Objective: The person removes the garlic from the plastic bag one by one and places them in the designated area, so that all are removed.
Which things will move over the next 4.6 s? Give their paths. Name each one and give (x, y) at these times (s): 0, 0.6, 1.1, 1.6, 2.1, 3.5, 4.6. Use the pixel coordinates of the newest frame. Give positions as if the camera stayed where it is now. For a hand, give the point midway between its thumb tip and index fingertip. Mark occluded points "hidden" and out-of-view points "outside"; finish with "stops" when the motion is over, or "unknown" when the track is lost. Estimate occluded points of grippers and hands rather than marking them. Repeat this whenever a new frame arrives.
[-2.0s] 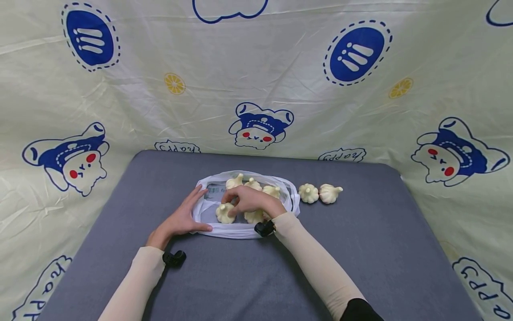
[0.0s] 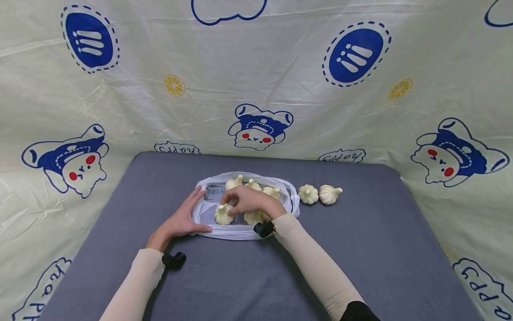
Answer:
white garlic bulb: (224, 214) (226, 207) (232, 203) (246, 202) (268, 202) (305, 190) (340, 190)
right hand: (235, 209) (237, 203) (245, 200) (260, 199) (282, 200) (319, 189) (353, 190)

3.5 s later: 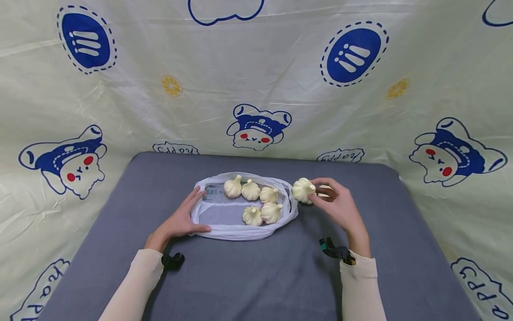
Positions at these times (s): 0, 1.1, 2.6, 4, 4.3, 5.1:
white garlic bulb: (303, 190) (338, 190) (350, 198) (344, 198) stops
right hand: (317, 189) (352, 190) (364, 196) stops

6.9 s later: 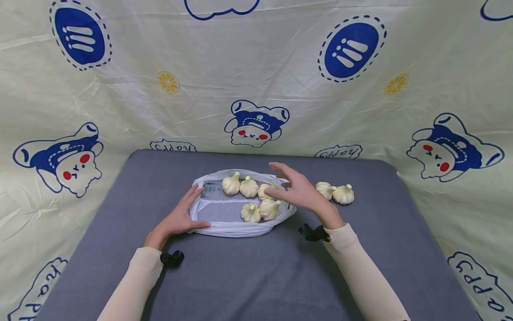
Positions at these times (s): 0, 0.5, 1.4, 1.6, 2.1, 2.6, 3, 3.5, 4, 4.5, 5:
long-stemmed white garlic bulb: (231, 185) (231, 185) (229, 185) (226, 185) (219, 185) (217, 189) (217, 190) (217, 191) (216, 189) (220, 184) (234, 184)
right hand: (276, 175) (251, 178) (235, 184) (232, 183) (226, 183) (225, 187) (227, 189) (227, 190) (226, 188) (232, 184) (247, 184)

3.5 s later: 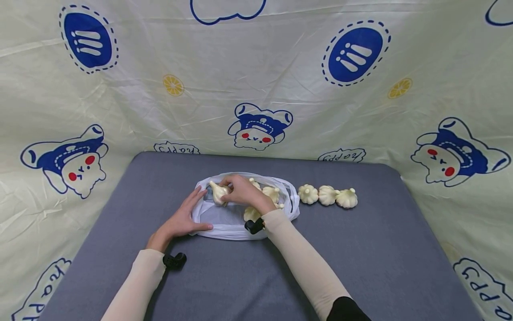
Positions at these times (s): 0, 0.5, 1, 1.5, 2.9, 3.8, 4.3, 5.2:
long-stemmed white garlic bulb: (220, 193) (219, 191) (223, 186) (237, 186) (334, 182) (372, 183) (376, 192) (368, 199)
right hand: (230, 192) (229, 190) (235, 187) (250, 187) (347, 184) (383, 186) (388, 194) (379, 199)

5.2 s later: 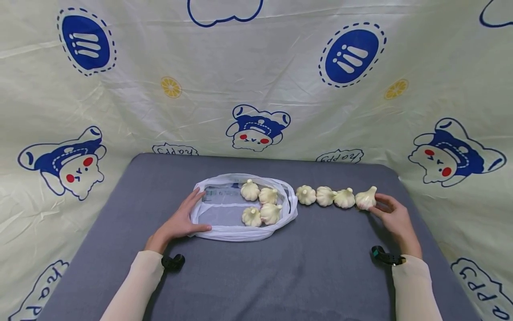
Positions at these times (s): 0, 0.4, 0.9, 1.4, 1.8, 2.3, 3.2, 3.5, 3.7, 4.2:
right hand: (377, 199) (378, 199) (378, 197) (384, 196) (384, 192) (367, 184) (307, 182) (293, 190) (286, 194) (267, 197)

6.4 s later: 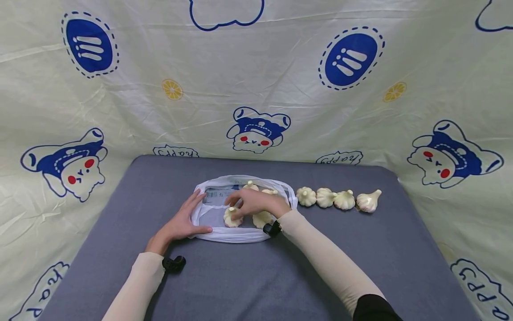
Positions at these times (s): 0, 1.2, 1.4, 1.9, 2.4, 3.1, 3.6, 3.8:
white garlic bulb: (232, 218) (230, 217) (230, 215) (233, 208) (249, 199) (288, 197) (312, 203) (314, 205)
right hand: (238, 210) (239, 212) (240, 210) (244, 204) (261, 197) (302, 195) (324, 201) (327, 203)

